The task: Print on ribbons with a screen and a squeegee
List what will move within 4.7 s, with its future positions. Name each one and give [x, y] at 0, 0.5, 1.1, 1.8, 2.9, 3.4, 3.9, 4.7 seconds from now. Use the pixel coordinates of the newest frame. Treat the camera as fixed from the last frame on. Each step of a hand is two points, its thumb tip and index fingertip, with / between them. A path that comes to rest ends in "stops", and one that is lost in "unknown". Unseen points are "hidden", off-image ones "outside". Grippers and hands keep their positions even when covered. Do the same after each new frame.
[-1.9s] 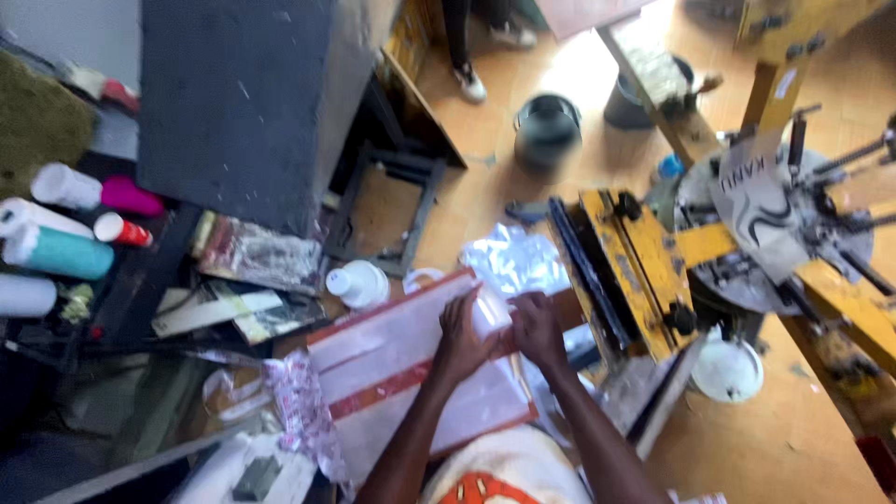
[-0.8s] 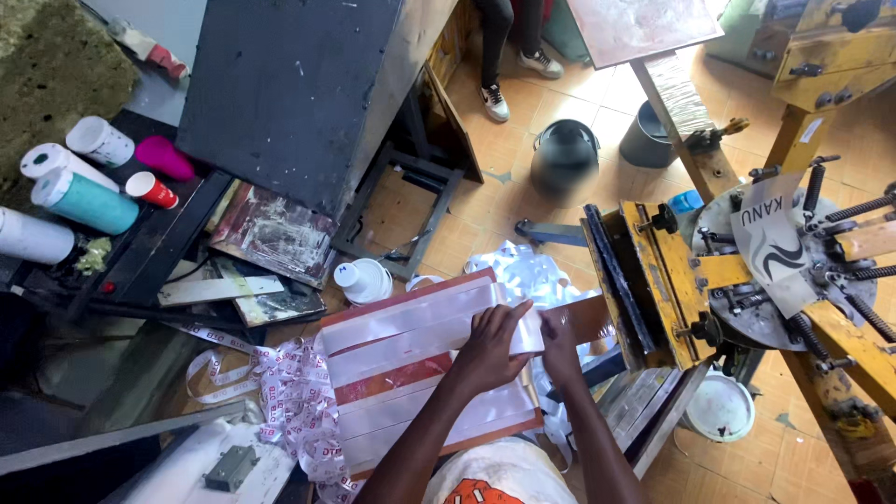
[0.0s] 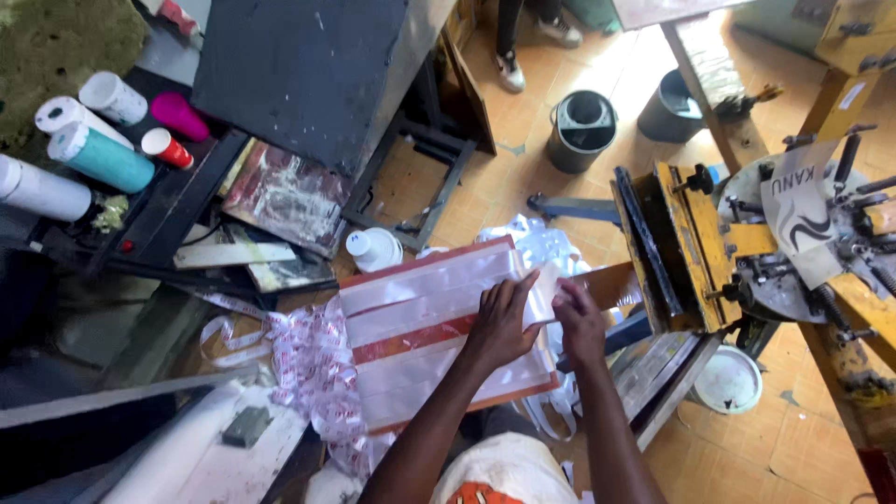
small white ribbon roll: [540, 295] [542, 285] [445, 342] outside outside outside outside hidden
left hand: [538, 333]/[537, 275] [552, 304]/[540, 256] [444, 345]/[429, 325] outside outside outside outside outside
right hand: [554, 304]/[557, 285] [563, 292]/[564, 280] [463, 344]/[451, 316] outside outside outside outside outside

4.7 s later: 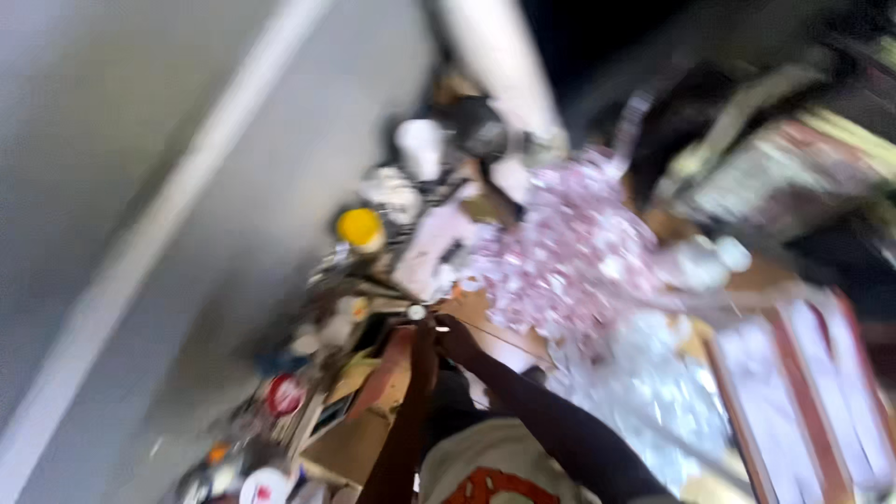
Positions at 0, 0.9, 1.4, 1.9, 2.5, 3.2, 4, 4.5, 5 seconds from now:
white satin ribbon strip: [749, 406] [749, 406] [755, 425] [748, 427] [737, 416] [757, 424] [846, 432] [869, 437] [869, 437]
left hand: [428, 322]/[440, 322] [705, 384]/[696, 393] [687, 299]/[678, 318] [684, 317]/[678, 318] [690, 326]/[677, 322] [715, 330]/[690, 325] [721, 386]/[743, 363] [719, 381]/[749, 350] [778, 296]/[751, 324]
right hand: [433, 325]/[426, 321] [737, 466]/[732, 458] outside outside outside outside [783, 484]/outside [765, 463]/[811, 491] [845, 496]/[844, 495]

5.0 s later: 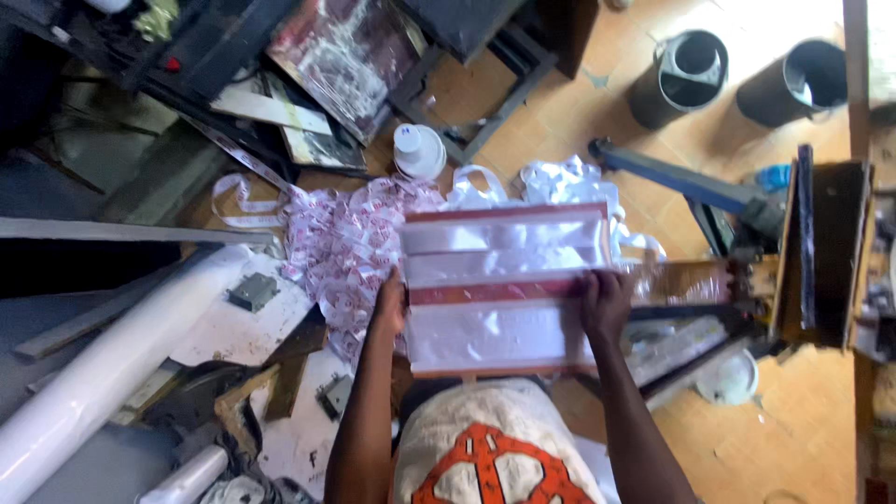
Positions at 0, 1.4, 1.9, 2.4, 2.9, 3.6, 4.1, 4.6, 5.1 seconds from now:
white satin ribbon strip: [504, 234] [503, 243] [488, 246] [508, 240] [508, 248] [505, 248] [506, 248] [518, 245] [498, 244]
left hand: [398, 261]/[423, 282] [379, 238]/[393, 253] [395, 261]/[394, 262] [404, 252]/[404, 254] [397, 262]/[397, 264] [393, 263]/[392, 269] [398, 261]/[396, 265] [491, 282]/[469, 245] [450, 277]/[413, 245]
right hand: [592, 277]/[594, 270] [524, 277]/[509, 285] [473, 253]/[435, 264] [619, 240]/[617, 237] [608, 242]/[616, 243] [604, 242]/[612, 249] [606, 242]/[617, 249] [476, 281]/[472, 249] [579, 264]/[610, 242]

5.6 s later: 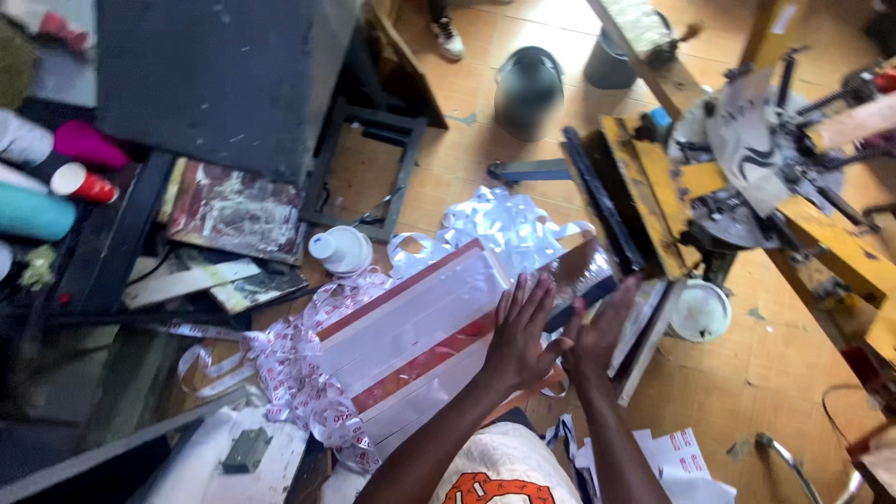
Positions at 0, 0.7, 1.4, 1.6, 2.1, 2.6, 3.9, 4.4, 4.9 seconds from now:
wooden-framed printing screen with red ink: hidden outside outside outside outside hidden [437, 341] [456, 330] [453, 331]
dark-handled squeegee: hidden outside outside outside outside outside [512, 314] [528, 324] [349, 436]
left hand: [575, 347]/[551, 288] [512, 433]/[503, 377] outside/[429, 489] outside/[418, 495] [408, 494]/[410, 481] outside/[377, 499] [347, 474]/[361, 470] [395, 472]/[386, 455] [397, 473]/[398, 460]
right hand: [578, 296]/[630, 281] [502, 417]/[505, 373] outside/[425, 503] outside unknown

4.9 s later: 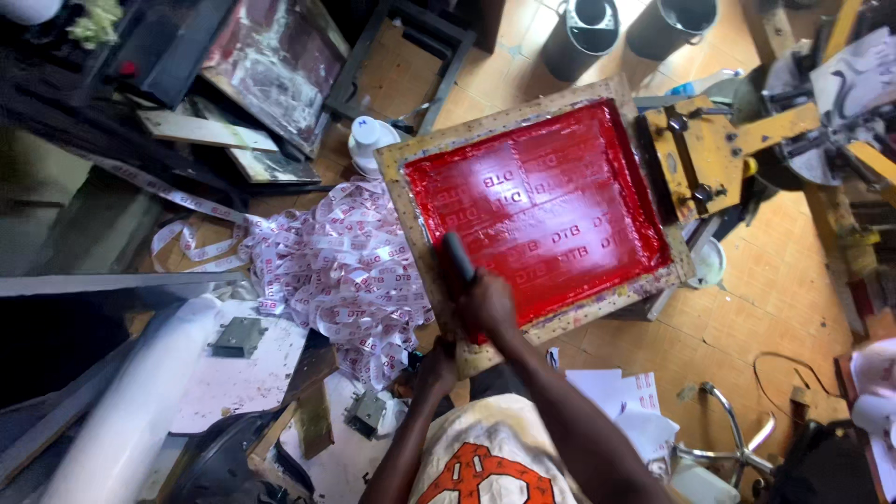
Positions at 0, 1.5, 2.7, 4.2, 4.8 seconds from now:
dark-handled squeegee: [463, 280] [598, 153] [569, 111] [608, 119] outside
left hand: [456, 347]/[449, 341] [452, 336]/[454, 341] [452, 334]/[456, 346] [452, 344]/[450, 343] [437, 332]/[437, 335]
right hand: [481, 288]/[484, 282] [585, 165]/[592, 166] [585, 154]/[589, 153] [611, 157]/[620, 146] [608, 204]/[612, 194]

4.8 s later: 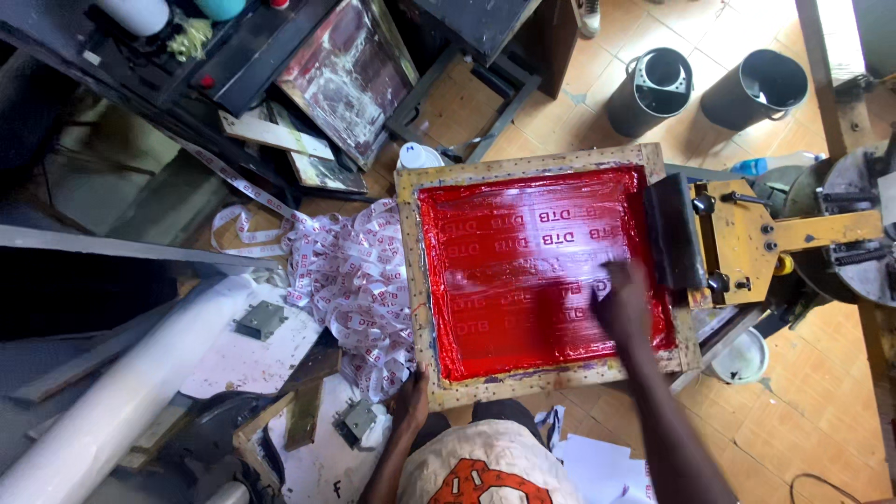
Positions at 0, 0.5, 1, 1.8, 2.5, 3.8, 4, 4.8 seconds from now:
white satin ribbon strip: hidden hidden [526, 325] [547, 327] [538, 340] [467, 333] [467, 334] [554, 326]
wooden-framed printing screen with red ink: [542, 273] [593, 284] [662, 278] [779, 176] [779, 176] hidden hidden hidden
left hand: [421, 365]/[425, 368] [417, 413]/[422, 405] [474, 367]/[478, 375] [446, 352]/[446, 353] [351, 368]/[345, 359] [264, 368]/[268, 367] [266, 366]/[273, 365] [479, 351]/[464, 327]
right hand: [609, 278]/[615, 268] outside [641, 497]/outside [667, 300]/[634, 298] [701, 319]/[707, 316] [650, 307]/[652, 305] [651, 308]/[651, 308] [535, 356]/[537, 342]

